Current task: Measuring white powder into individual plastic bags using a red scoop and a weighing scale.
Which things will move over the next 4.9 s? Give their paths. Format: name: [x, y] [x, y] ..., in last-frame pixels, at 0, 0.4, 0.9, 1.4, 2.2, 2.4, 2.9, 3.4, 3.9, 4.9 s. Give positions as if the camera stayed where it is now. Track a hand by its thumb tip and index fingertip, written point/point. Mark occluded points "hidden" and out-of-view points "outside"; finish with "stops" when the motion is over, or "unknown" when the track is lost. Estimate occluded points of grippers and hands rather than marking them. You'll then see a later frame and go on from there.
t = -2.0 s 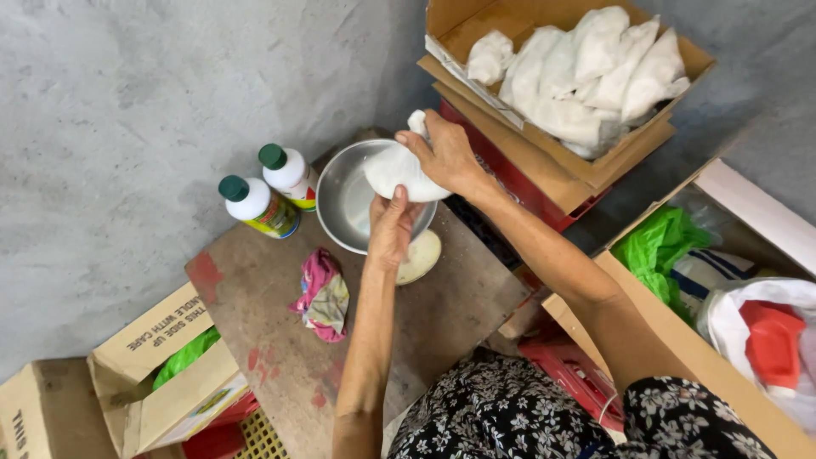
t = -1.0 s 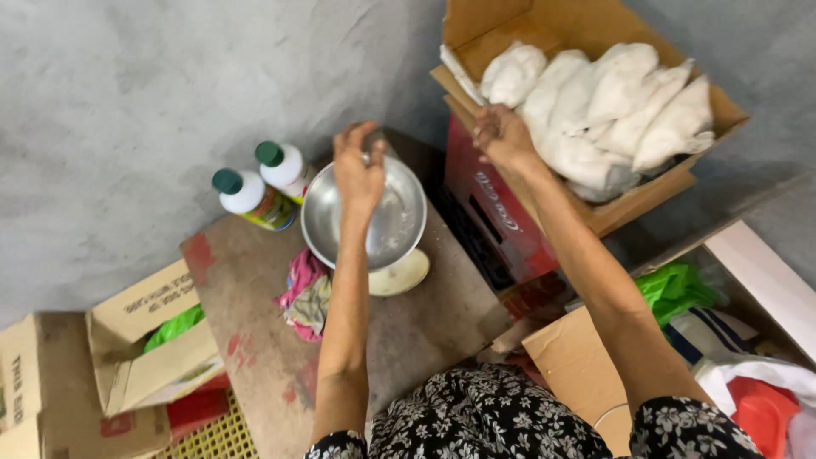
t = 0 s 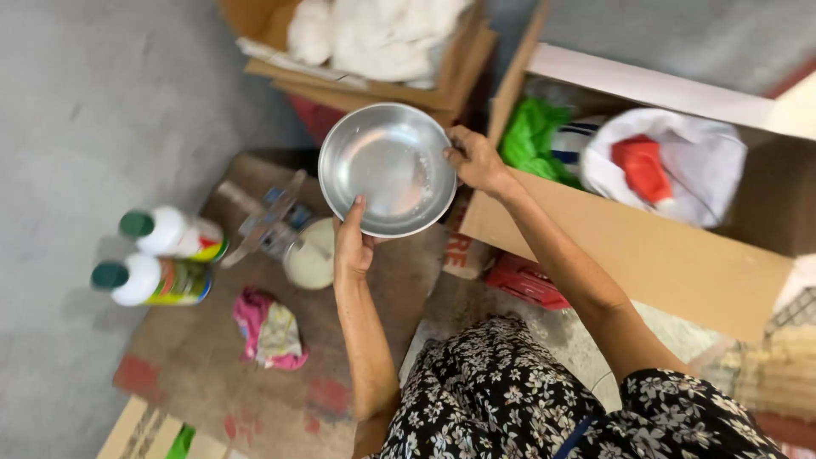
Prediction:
metal weighing bowl: [388, 170] [534, 158] [651, 143] [655, 129] [661, 133] [665, 132] [667, 130] [661, 127] [645, 137] [552, 141]
left hand: [362, 200]/[365, 191] [499, 193]/[486, 173] [603, 179]/[596, 145] [613, 165]/[606, 136] [621, 136]/[617, 114] [629, 143]/[624, 119] [622, 147]/[629, 116] [619, 147]/[626, 116] [606, 160]/[618, 126] [524, 176]/[508, 162]
right hand: [449, 151]/[443, 139] [600, 162]/[607, 135] [687, 157]/[680, 136] [671, 148]/[673, 113] [660, 164]/[653, 137] [675, 157]/[680, 118] [640, 176]/[633, 155] [628, 175]/[627, 154] [623, 190]/[628, 176] [622, 136]/[620, 137]

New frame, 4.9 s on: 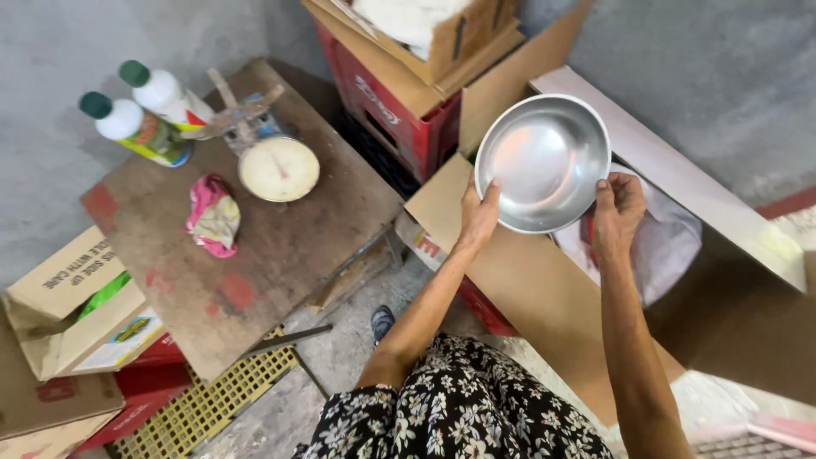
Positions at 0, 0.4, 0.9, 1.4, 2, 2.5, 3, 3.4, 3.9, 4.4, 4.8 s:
metal weighing bowl: [543, 163] [379, 136] [236, 124] [233, 121] [221, 98] stops
white woven sack: [648, 237] [648, 237] [648, 237] [648, 237] [648, 237] [648, 237] [584, 238] [609, 216] [596, 204] [602, 236] [608, 244]
left hand: [493, 180]/[486, 161] [290, 153]/[291, 144] [143, 144]/[136, 135] [151, 139]/[135, 135] [291, 131]/[283, 116] [477, 204]/[482, 182] [560, 218]/[551, 181] [555, 203]/[553, 173] [549, 203]/[554, 176] [568, 203]/[554, 167] [565, 208]/[562, 178]
right hand: [602, 180]/[600, 180] [420, 131]/[426, 124] [251, 98]/[255, 96] [249, 98]/[251, 96] [343, 135]/[342, 128] [603, 258]/[614, 252] [611, 288]/[639, 295] [669, 252]/[688, 248] [638, 239]/[672, 222] [628, 261]/[653, 255] [585, 236]/[601, 227]

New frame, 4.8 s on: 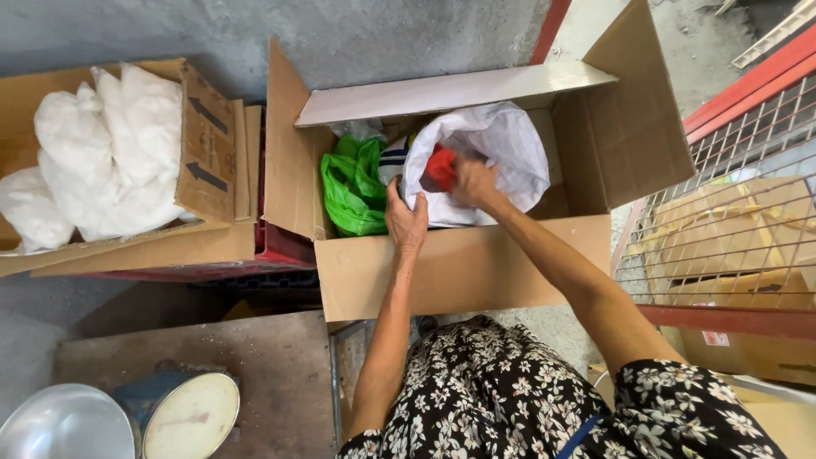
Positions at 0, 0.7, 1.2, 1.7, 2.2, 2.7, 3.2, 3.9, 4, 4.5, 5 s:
white woven sack: [476, 163] [479, 157] [480, 161] [486, 163] [477, 177] [475, 197] [476, 195] [476, 153] [479, 160] [474, 176] [479, 172]
red plastic scoop: [442, 167] [472, 180] [489, 169] [501, 169] [501, 137] stops
left hand: [421, 191]/[395, 173] [442, 141]/[431, 135] [432, 152]/[423, 135] [438, 181]/[427, 153] [439, 170]/[424, 186] [431, 166]/[432, 177] [430, 170]/[428, 172] [418, 94]/[390, 67] [421, 118]/[394, 100] [428, 178]/[426, 175] [416, 194]/[428, 180]
right hand: [456, 181]/[458, 162] [482, 184]/[487, 165] [501, 168]/[501, 165] [504, 184]/[509, 166] [502, 163]/[517, 126] [499, 182]/[505, 169] [496, 163]/[502, 156] [499, 96]/[502, 104] [500, 94]/[501, 104] [531, 89]/[524, 93] [566, 80]/[547, 86]

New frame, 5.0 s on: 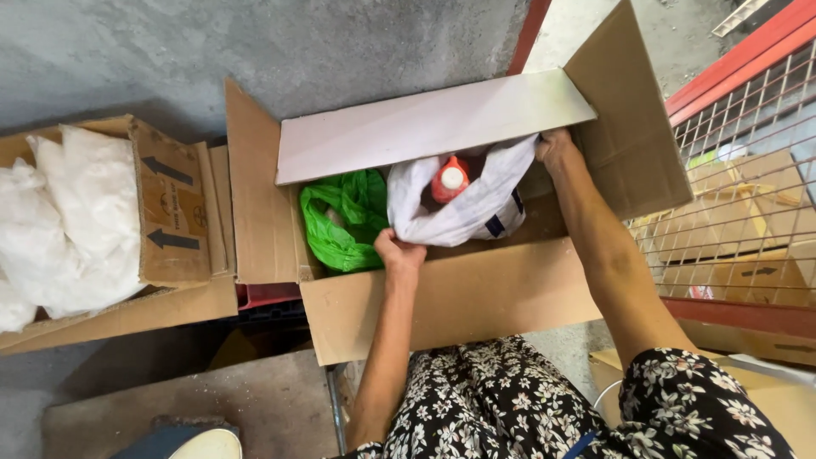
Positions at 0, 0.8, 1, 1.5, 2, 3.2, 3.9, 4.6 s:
red plastic scoop: [449, 181] [449, 181] [449, 181] [449, 181] [449, 181] [470, 198] [477, 211] [485, 213]
left hand: [395, 227]/[406, 210] [433, 232]/[434, 224] [404, 220]/[382, 212] [402, 199]/[390, 193] [407, 219]/[393, 218] [413, 228]/[401, 218] [412, 226]/[397, 219] [423, 214]/[379, 196]
right hand: [536, 99]/[518, 105] [512, 178]/[508, 172] [517, 186]/[511, 174] [542, 164]/[536, 152] [510, 228]/[480, 208] [479, 189]/[497, 172] [513, 225]/[500, 192] [510, 204]/[510, 202]

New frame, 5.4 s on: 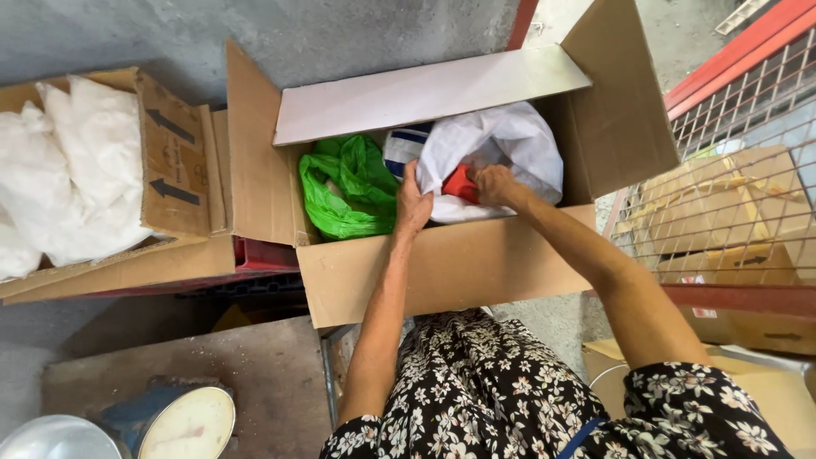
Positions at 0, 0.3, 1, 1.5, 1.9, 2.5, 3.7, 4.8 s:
white woven sack: [485, 158] [473, 163] [476, 164] [472, 165] stops
red plastic scoop: [462, 184] [459, 176] [472, 182] [472, 178] [491, 183] [482, 181] stops
left hand: [427, 184]/[413, 157] [416, 177]/[396, 161] [418, 186]/[405, 156] [413, 189]/[393, 167] [420, 180]/[400, 163] [410, 179]/[396, 166] [328, 230]/[330, 233] [310, 204]/[301, 190]
right hand: [485, 190]/[485, 186] [477, 185]/[475, 166] [496, 185]/[494, 183] [483, 182]/[491, 179] [510, 188]/[512, 181] [488, 186]/[493, 176] [346, 198]/[340, 187] [339, 196]/[339, 187]

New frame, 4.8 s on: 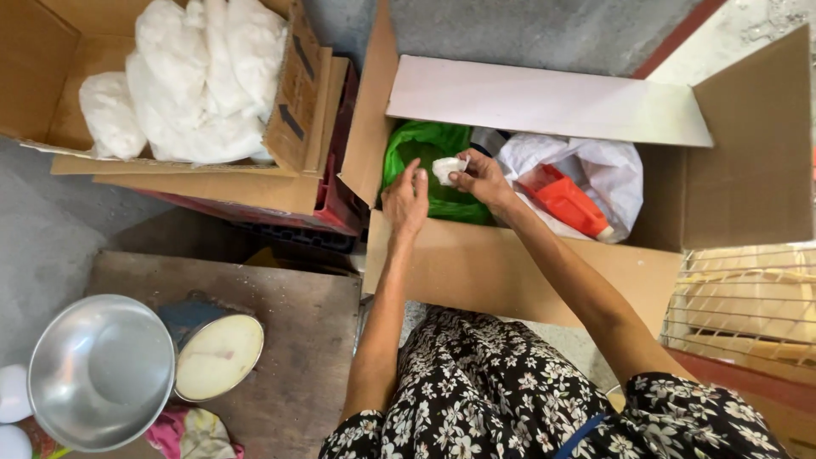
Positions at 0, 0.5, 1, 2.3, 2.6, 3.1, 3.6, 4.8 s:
empty clear plastic bag: [447, 170] [472, 184] [472, 185] [477, 159] [478, 187] [456, 195] [456, 189] [451, 177]
left hand: [425, 174]/[418, 159] [444, 183]/[442, 181] [435, 194]/[452, 188] [429, 167]/[425, 155] [468, 179]/[464, 172] [415, 183]/[415, 170] [438, 184]/[450, 185] [416, 165]/[416, 158]
right hand: [450, 176]/[452, 167] [498, 175]/[500, 178] [502, 174]/[501, 172] [510, 142]/[514, 152] [481, 163]/[487, 167] [482, 181]/[484, 181] [491, 151]/[479, 155] [486, 186]/[476, 162]

